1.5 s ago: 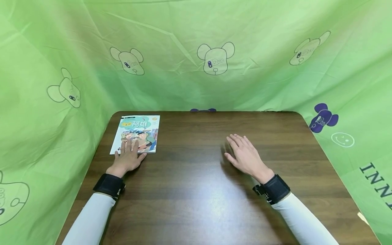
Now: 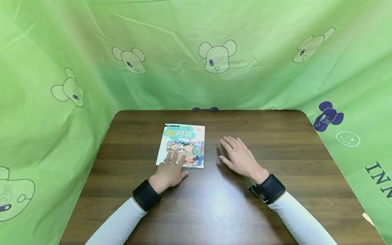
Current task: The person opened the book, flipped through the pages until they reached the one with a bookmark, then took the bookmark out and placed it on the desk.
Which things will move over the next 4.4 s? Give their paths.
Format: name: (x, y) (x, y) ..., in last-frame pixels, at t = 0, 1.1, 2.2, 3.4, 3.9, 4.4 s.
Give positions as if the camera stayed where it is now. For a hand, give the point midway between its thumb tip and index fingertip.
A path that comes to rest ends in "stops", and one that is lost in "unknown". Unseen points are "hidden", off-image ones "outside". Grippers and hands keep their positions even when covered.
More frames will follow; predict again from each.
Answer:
children's picture book: (182, 145) (198, 151) (199, 151) (199, 149) (197, 147) (183, 146)
right hand: (225, 149) (218, 166) stops

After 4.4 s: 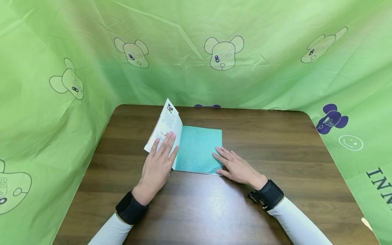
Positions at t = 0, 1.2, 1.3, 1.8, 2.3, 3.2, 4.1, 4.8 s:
left hand: (175, 154) (185, 169) unknown
right hand: (219, 164) (226, 165) (227, 165) (230, 165) (227, 160) (233, 146) (223, 166) (223, 165)

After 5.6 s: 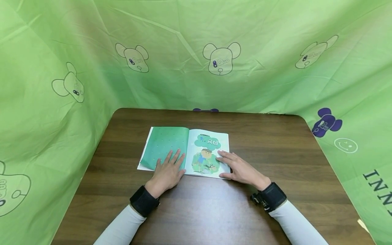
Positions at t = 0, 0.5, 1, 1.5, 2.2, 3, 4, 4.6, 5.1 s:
right hand: (222, 168) (222, 168) (222, 170) (221, 167) (223, 157) (230, 148) (222, 165) (224, 166) unknown

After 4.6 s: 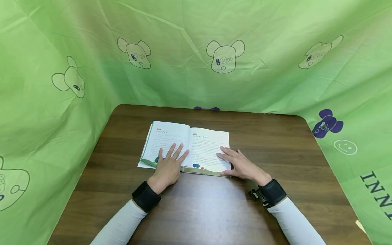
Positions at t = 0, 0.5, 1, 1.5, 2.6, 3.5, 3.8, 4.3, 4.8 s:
left hand: (187, 160) (191, 160) (196, 163) (197, 163) (185, 150) (182, 152) (184, 160) (193, 161) (195, 163)

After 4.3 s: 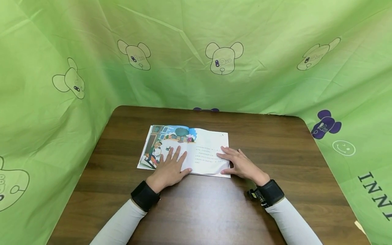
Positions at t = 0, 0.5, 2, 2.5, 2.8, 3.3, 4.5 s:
left hand: (192, 161) (194, 164) (186, 148) (182, 150) (184, 159) (187, 161) (189, 160)

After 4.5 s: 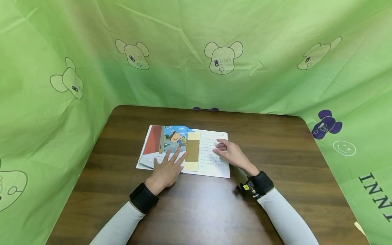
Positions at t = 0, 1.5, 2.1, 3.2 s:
yellow and brown bookmark: (192, 151) (191, 151) (197, 150) (240, 153)
right hand: (219, 146) (198, 149) (205, 150) (251, 151)

